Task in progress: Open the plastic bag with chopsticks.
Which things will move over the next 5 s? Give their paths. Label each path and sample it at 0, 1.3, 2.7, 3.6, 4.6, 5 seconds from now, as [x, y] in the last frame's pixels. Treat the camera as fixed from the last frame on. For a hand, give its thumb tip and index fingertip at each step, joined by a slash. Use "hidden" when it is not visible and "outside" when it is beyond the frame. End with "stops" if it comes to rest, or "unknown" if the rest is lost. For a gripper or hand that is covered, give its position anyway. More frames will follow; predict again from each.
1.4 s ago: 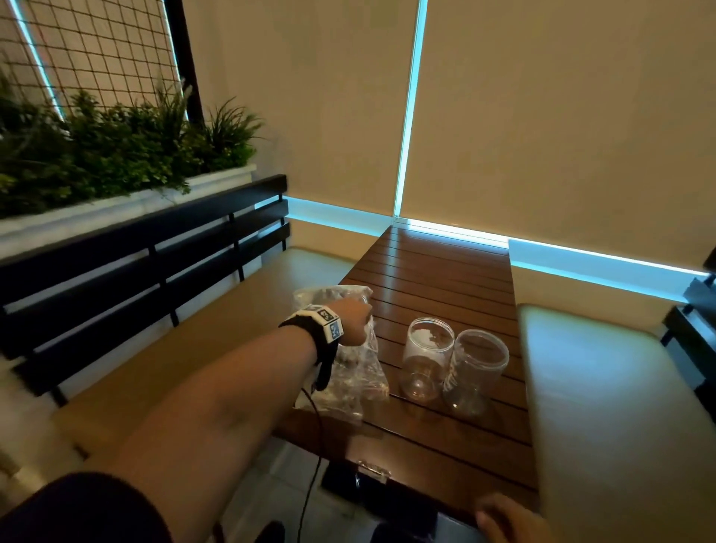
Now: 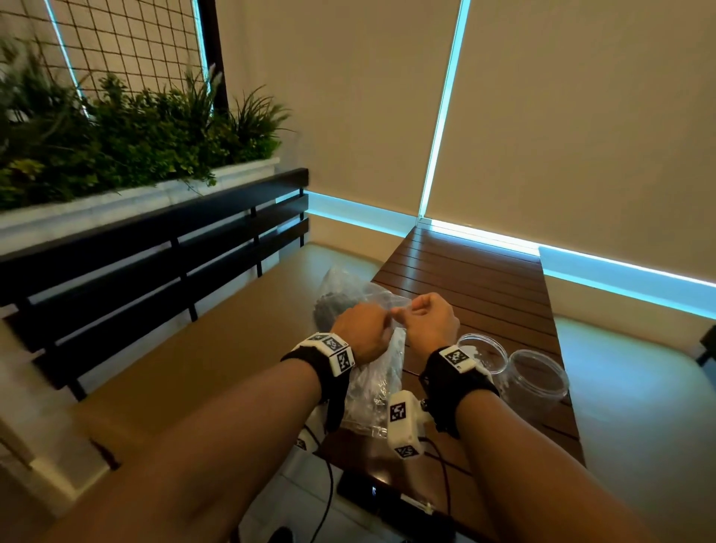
clear plastic bag of chopsticks: [352, 300] [383, 323] [402, 334] [417, 333] [414, 317] [415, 330]
left hand: [393, 325]/[380, 339] [376, 319]/[368, 318] [391, 295]/[386, 304] [384, 329]/[382, 327] [409, 303]/[407, 295] [416, 326]/[416, 316]
right hand: [394, 308]/[409, 309] [431, 322]/[425, 315] [421, 334]/[442, 339] [456, 328]/[459, 330] [395, 325]/[400, 310] [402, 355]/[405, 345]

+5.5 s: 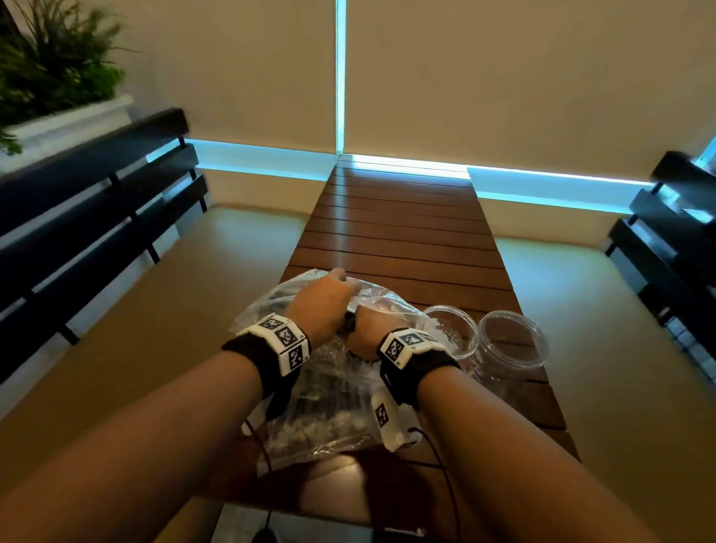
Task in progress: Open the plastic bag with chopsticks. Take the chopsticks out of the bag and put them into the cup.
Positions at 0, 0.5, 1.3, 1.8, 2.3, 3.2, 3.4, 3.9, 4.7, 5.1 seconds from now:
clear plastic bag of chopsticks: [332, 316] [324, 307] [348, 286] [352, 285] [375, 301] [345, 277] [345, 277] [345, 277] [328, 274] [342, 272]
bunch of wrapped black chopsticks: [350, 321] [351, 321] [376, 280] [451, 272] [510, 244] [454, 254] [449, 281] [443, 332] [449, 322] [449, 322]
left hand: [351, 315]/[358, 295] [342, 316]/[333, 319] [355, 271]/[362, 264] [378, 265]/[369, 259] [382, 285]/[368, 273] [506, 236]/[479, 245] [494, 261]/[475, 230] [469, 283]/[467, 289] [367, 287]/[359, 287] [328, 265]/[330, 264]
right hand: [343, 333]/[347, 323] [348, 333]/[345, 329] [388, 287]/[394, 295] [478, 266]/[496, 289] [560, 253]/[566, 280] [426, 279]/[426, 268] [429, 306]/[430, 302] [431, 321]/[434, 324] [379, 295]/[376, 280] [358, 289]/[356, 287]

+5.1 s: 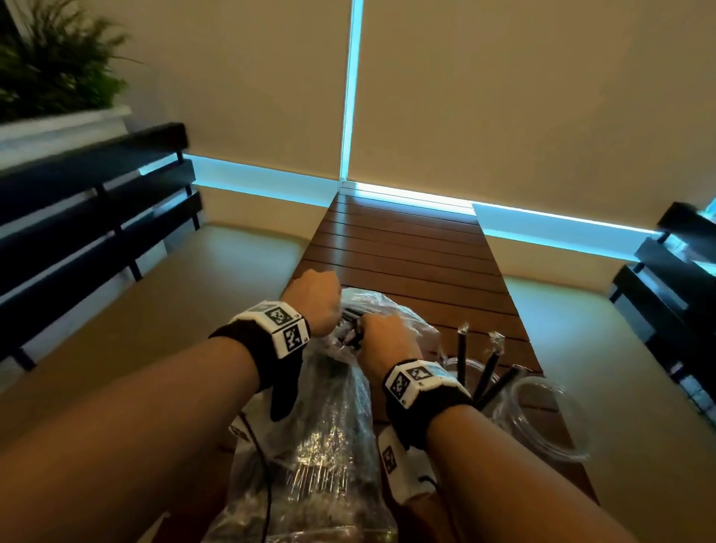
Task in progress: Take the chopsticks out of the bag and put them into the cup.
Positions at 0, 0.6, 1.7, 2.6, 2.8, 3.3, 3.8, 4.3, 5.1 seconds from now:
clear plastic bag of chopsticks: [349, 322] [337, 323] [336, 329] [347, 338] [352, 334] [357, 345] [375, 353] [359, 329] [359, 329]
bunch of wrapped black chopsticks: hidden hidden hidden hidden hidden [385, 339] [467, 316] [445, 264] [497, 319]
left hand: [331, 307]/[333, 305] [342, 323]/[339, 318] [339, 312]/[323, 305] [337, 322]/[335, 311] [342, 318]/[339, 310] [354, 303]/[346, 306] [379, 319]/[370, 331] [477, 196]/[457, 224] [564, 299]/[526, 291]
right hand: [364, 339]/[361, 334] [344, 347]/[341, 341] [324, 338]/[326, 327] [339, 354]/[342, 347] [343, 358]/[345, 350] [397, 350]/[405, 351] [473, 314]/[480, 334] [433, 334]/[442, 303] [463, 340]/[470, 321]

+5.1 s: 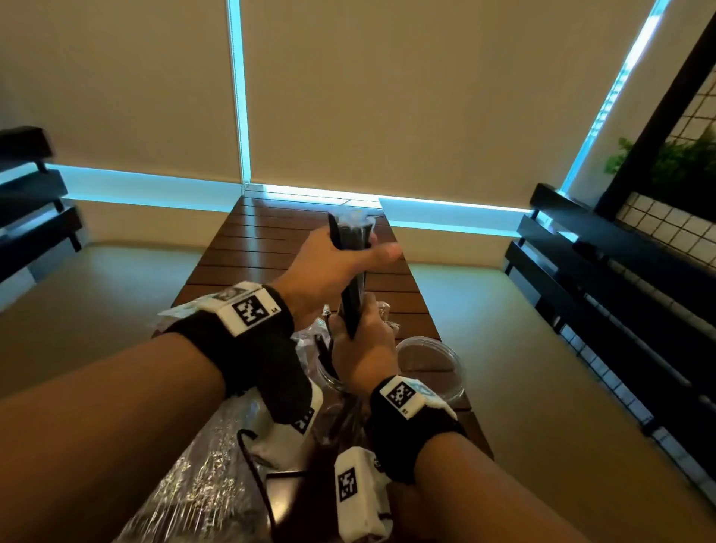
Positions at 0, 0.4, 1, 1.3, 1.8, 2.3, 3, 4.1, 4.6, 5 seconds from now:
clear plastic bag of chopsticks: [263, 319] [263, 319] [263, 319] [263, 319] [215, 324] [210, 324] [169, 343] [184, 345] [188, 349] [220, 362]
bunch of wrapped black chopsticks: [352, 280] [350, 311] [349, 350] [345, 361] [330, 350] stops
bunch of wrapped black chopsticks: hidden hidden hidden hidden hidden hidden hidden hidden [249, 342] [267, 321]
left hand: [403, 251]/[380, 251] [392, 256]/[391, 249] [381, 294]/[374, 301] [350, 302]/[347, 282] [269, 326]/[257, 289] [212, 300]/[220, 293] [197, 310]/[214, 302] [214, 334]/[205, 345] [219, 316]/[217, 332] [223, 314]/[218, 332]
right hand: [337, 310]/[346, 292] [328, 320]/[340, 307] [321, 335]/[325, 313] [323, 339]/[350, 284] [255, 333]/[256, 333] [237, 342]/[239, 332] [200, 365]/[226, 356] [225, 370]/[228, 366] [244, 371]/[252, 362] unknown

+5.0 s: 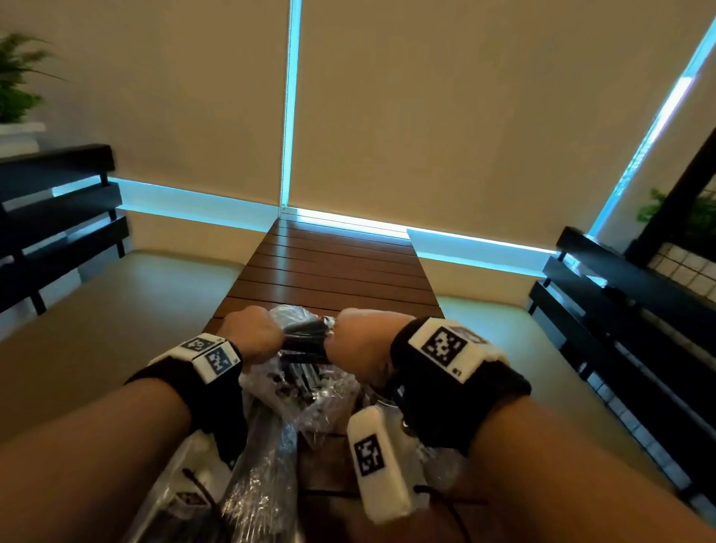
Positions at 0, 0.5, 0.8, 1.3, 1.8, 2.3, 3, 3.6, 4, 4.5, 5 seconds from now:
clear plastic bag of chopsticks: [296, 369] [320, 331] stops
bunch of wrapped black chopsticks: [317, 338] [356, 308] [353, 332] [362, 335] [366, 323] [355, 299] [353, 233] [372, 264] [407, 229] [464, 277] [421, 330]
left hand: [276, 327]/[269, 344] [321, 256]/[301, 291] [354, 314]/[368, 291] [359, 367]/[374, 334] [363, 332]/[370, 322] [371, 314]/[369, 294] [402, 247]/[363, 250] [405, 290]/[377, 289] [450, 231]/[443, 228] [416, 337]/[423, 299] [365, 374]/[374, 356]

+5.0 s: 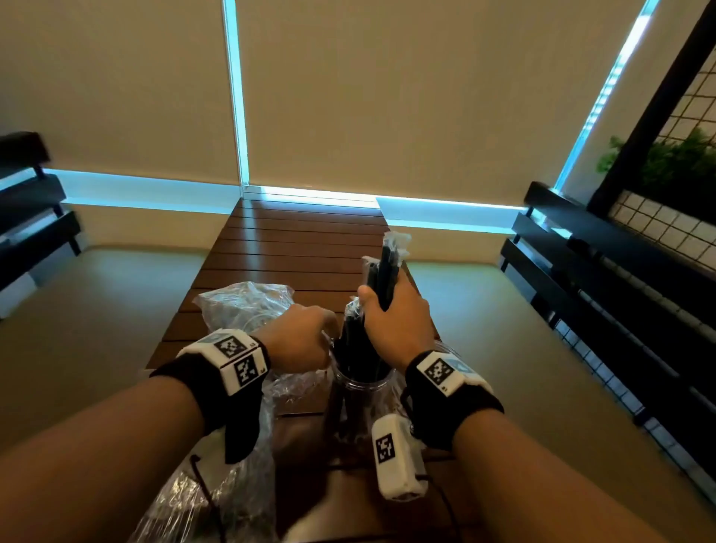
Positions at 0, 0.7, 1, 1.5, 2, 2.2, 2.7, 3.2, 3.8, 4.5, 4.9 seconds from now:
clear plastic bag of chopsticks: [257, 322] [257, 322] [257, 322] [236, 328] [230, 326] [228, 327] [215, 324] [222, 317] [217, 324] [240, 337] [245, 337]
bunch of wrapped black chopsticks: [380, 308] [370, 353] [360, 368] [378, 352] [378, 352] [378, 352] [378, 352] [378, 352] [378, 352] hidden hidden
bunch of wrapped black chopsticks: hidden hidden hidden hidden hidden hidden hidden hidden [248, 342] [282, 314] [265, 216]
left hand: [329, 357]/[338, 337] [345, 347]/[341, 336] [334, 355]/[325, 348] [275, 369]/[261, 322] [229, 347]/[231, 345] [223, 336]/[226, 340] [215, 338]/[219, 337] [221, 332]/[216, 335] [224, 333]/[220, 333] [226, 324]/[222, 331] [235, 224]/[258, 250]
right hand: [362, 285]/[371, 273] [357, 272]/[351, 267] [352, 313]/[351, 303] [272, 373]/[277, 364] [263, 362]/[264, 356] [258, 348]/[268, 345] [238, 347]/[238, 351] [244, 337]/[241, 342] [243, 347]/[247, 331] [303, 338]/[312, 330] [279, 264]/[296, 255]

